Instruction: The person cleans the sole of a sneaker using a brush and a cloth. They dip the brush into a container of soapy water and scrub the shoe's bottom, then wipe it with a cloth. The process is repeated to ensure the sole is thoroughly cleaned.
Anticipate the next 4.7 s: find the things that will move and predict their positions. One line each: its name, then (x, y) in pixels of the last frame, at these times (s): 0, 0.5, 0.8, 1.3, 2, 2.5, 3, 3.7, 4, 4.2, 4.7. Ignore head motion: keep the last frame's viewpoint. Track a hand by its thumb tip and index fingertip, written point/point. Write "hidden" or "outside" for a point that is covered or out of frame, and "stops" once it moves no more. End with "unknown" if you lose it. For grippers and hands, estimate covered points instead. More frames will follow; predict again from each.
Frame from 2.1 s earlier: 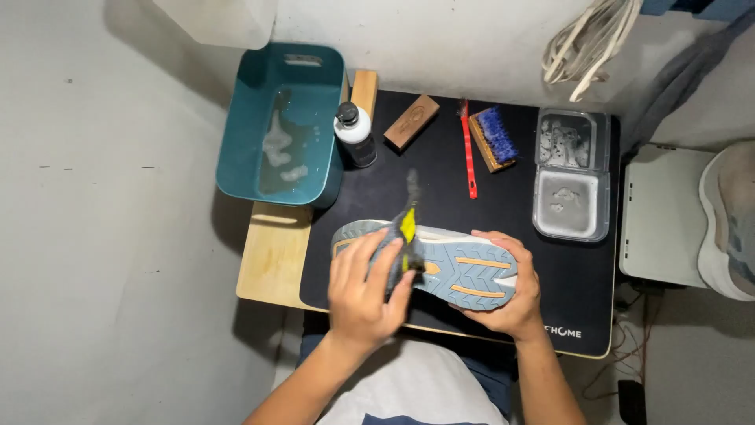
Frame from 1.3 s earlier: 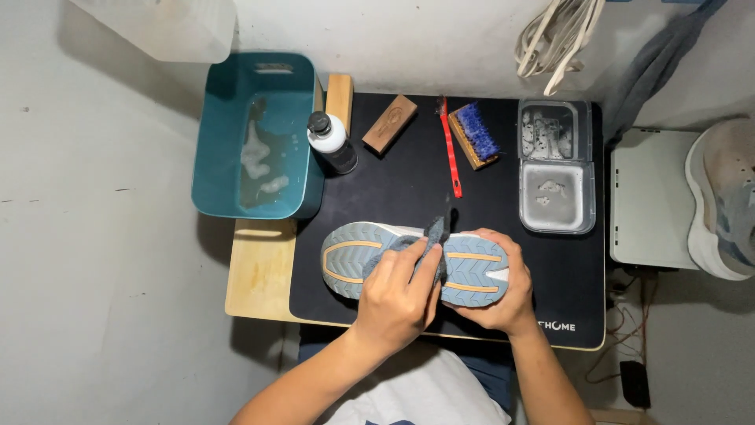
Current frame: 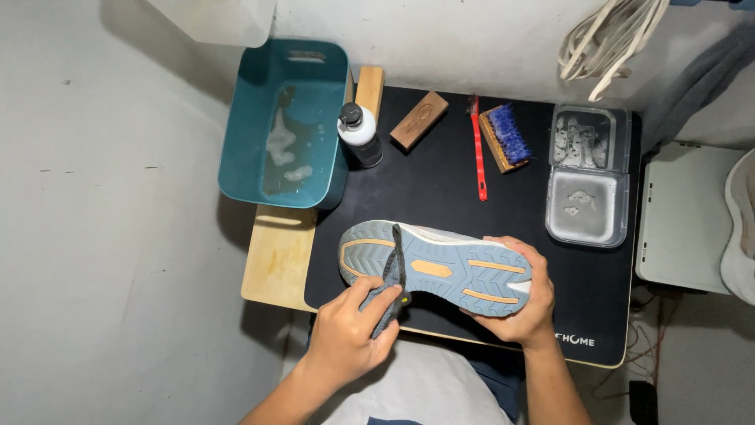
sneaker with blue and orange sole: (434, 268) (428, 263) (434, 263) (431, 261) (429, 263) (427, 264) (421, 282) (418, 274) (424, 273) (433, 275) (461, 269)
gray and yellow cloth: (388, 287) (435, 268) (403, 247) (432, 255) (291, 259) stops
wooden brush with blue bristles: (505, 138) (505, 138) (505, 138) (505, 138) (505, 138) (505, 138) (505, 138) (591, 199) (593, 250) (585, 269) (573, 283)
left hand: (390, 315)/(395, 290) (462, 295)/(461, 266) (406, 262)/(407, 240) (439, 281)/(441, 254) (328, 287)/(305, 263) (421, 302)/(392, 228) (402, 295)/(389, 245) (401, 290)/(387, 241) (407, 285)/(390, 239) (410, 285)/(400, 241) (439, 285)/(426, 208)
right hand: (460, 310)/(509, 245) (463, 306)/(508, 243) (456, 305)/(508, 243) (457, 305)/(508, 240) (454, 307)/(505, 241) (452, 311)/(502, 244) (506, 164)/(532, 136) (600, 192)/(634, 170) (623, 237)/(641, 210) (625, 253)/(624, 215) (580, 262)/(569, 231)

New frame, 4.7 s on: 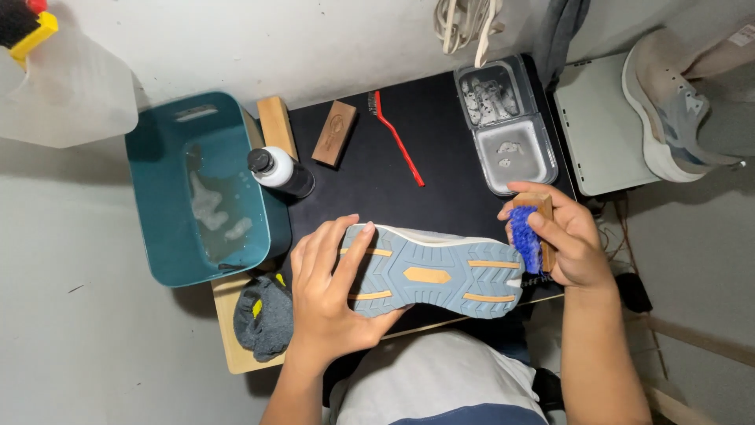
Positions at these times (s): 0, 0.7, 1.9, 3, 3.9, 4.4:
sneaker with blue and orange sole: (426, 273) (433, 270) (428, 278) (432, 275) (417, 256) (406, 247)
wooden brush with blue bristles: (532, 234) (526, 251) (527, 275) (533, 266) (470, 315) (469, 288)
thin red brush: (398, 138) (398, 138) (383, 115) (412, 107) stops
left hand: (412, 295)/(370, 229) (423, 293)/(396, 212) (412, 155)/(417, 148) (429, 310)/(411, 304) (413, 324)/(376, 269) (421, 322)/(360, 277)
right hand: (530, 215)/(511, 188) (513, 254)/(490, 212) (504, 283)/(491, 238) (511, 282)/(494, 238) (456, 310)/(440, 273) (480, 254)/(439, 254)

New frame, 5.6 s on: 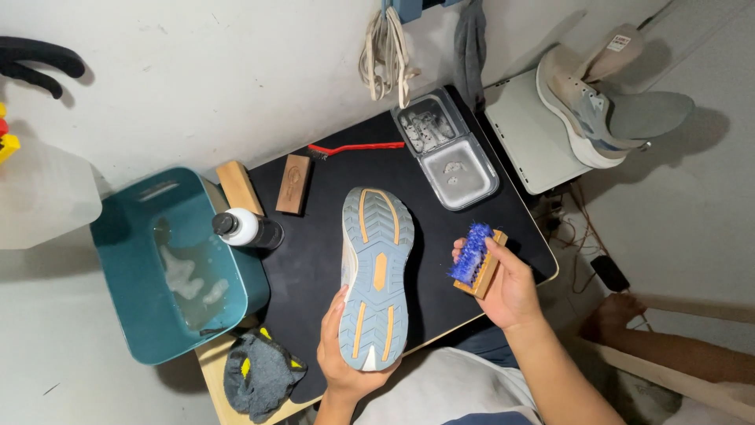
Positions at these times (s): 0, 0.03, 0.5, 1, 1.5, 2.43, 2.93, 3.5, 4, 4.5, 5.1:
wooden brush with blue bristles: (478, 260) (478, 260) (478, 251) (465, 243) (475, 164) (456, 156) (472, 153) (475, 155) (461, 162) (471, 157) (470, 160)
left hand: (403, 346)/(340, 307) (402, 345)/(338, 306) (398, 339)/(331, 300) (399, 335)/(334, 297) (399, 337)/(335, 298) (398, 338)/(332, 300) (398, 339)/(331, 300) (397, 338)/(330, 300) (393, 339)/(322, 300) stops
right hand: (488, 240)/(475, 234) (490, 239)/(477, 233) (522, 225)/(476, 222) (470, 236)/(464, 223) (464, 177)/(484, 145) (454, 170)/(458, 135) (463, 168)/(486, 134) (466, 168)/(486, 143) (464, 169)/(464, 141) (469, 168)/(476, 141) (466, 172)/(475, 143)

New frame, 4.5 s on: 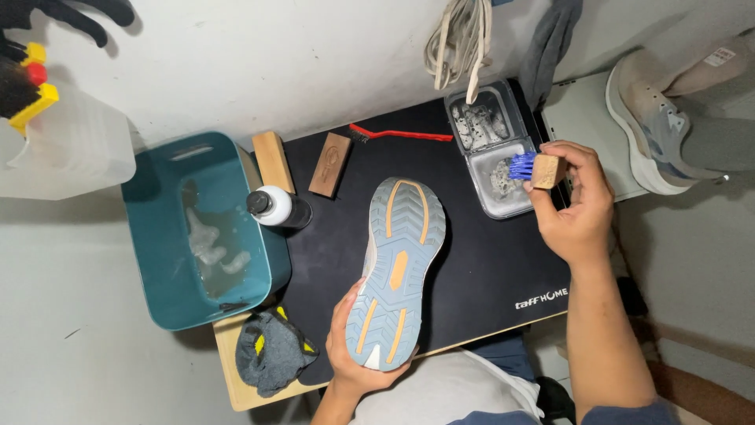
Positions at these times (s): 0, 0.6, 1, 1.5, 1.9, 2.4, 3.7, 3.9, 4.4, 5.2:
wooden brush with blue bristles: (537, 170) (536, 173) (541, 176) (548, 169) (554, 165) (551, 172) (548, 177) (549, 177) (560, 179) (541, 170)
left hand: (415, 347)/(350, 297) (415, 351)/(352, 298) (415, 351)/(351, 299) (415, 352)/(351, 299) (417, 352)/(352, 299) (418, 353)/(353, 300) (420, 350)/(350, 309) (430, 355)/(347, 318) (428, 348)/(361, 325) (422, 345)/(359, 324)
right hand: (531, 181)/(548, 154) (527, 185)/(547, 155) (537, 188)/(555, 157) (539, 182)/(564, 158) (539, 176)/(579, 159) (534, 181)/(568, 163) (534, 188)/(563, 163) (532, 189)/(560, 164) (566, 183)/(561, 152) (528, 181)/(548, 156)

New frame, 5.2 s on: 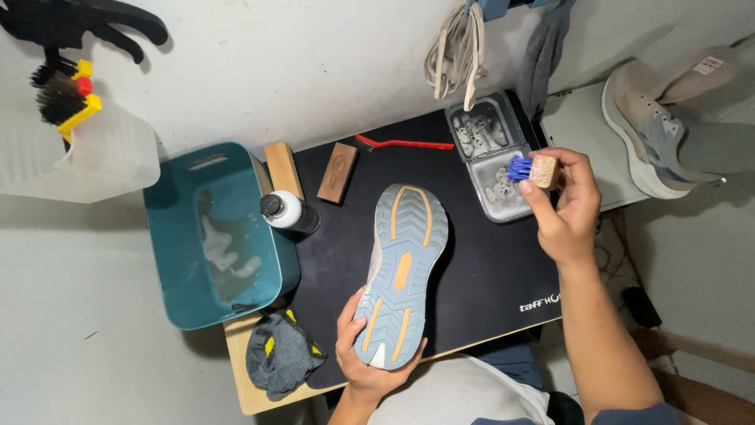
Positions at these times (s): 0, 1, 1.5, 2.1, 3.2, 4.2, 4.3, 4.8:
sneaker with blue and orange sole: (401, 274) (399, 280) (403, 282) (403, 279) (394, 296) stops
wooden brush with blue bristles: (534, 171) (417, 307) (492, 240) (503, 251) (409, 338) (400, 329) (410, 313) (463, 229)
left hand: (425, 341)/(364, 319) (418, 347)/(362, 327) (425, 349)/(366, 327) (425, 346)/(365, 324) (413, 372)/(354, 346) (401, 374)/(350, 343) (412, 371)/(352, 341) (409, 357)/(349, 335)
right hand: (523, 181)/(541, 158) (406, 343)/(397, 321) (501, 254)/(485, 225) (538, 242)/(498, 235) (395, 378)/(391, 343) (381, 373)/(376, 343) (399, 354)/(392, 329) (475, 223)/(451, 215)

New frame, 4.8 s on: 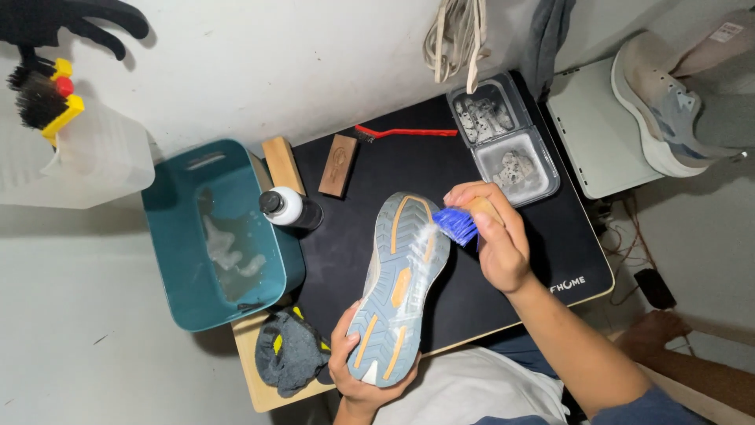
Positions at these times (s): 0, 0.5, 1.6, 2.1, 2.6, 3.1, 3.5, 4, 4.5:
wooden brush with blue bristles: (468, 221) (466, 231) (406, 284) (400, 317) (395, 326) (449, 204) (455, 240) (429, 288) (441, 289)
left hand: (418, 353)/(355, 334) (418, 358)/(352, 334) (418, 357)/(358, 340) (407, 365)/(360, 342) (412, 361)/(363, 343) (411, 351)/(362, 345) (417, 354)/(355, 335) (417, 354)/(353, 339) (411, 354)/(349, 335)
right hand: (481, 214)/(455, 206) (497, 214)/(463, 215) (381, 327)/(383, 301) (384, 364)/(378, 337) (387, 370)/(385, 347) (460, 183)/(437, 187) (445, 239)/(440, 232) (408, 328)/(406, 302) (427, 308)/(426, 288)

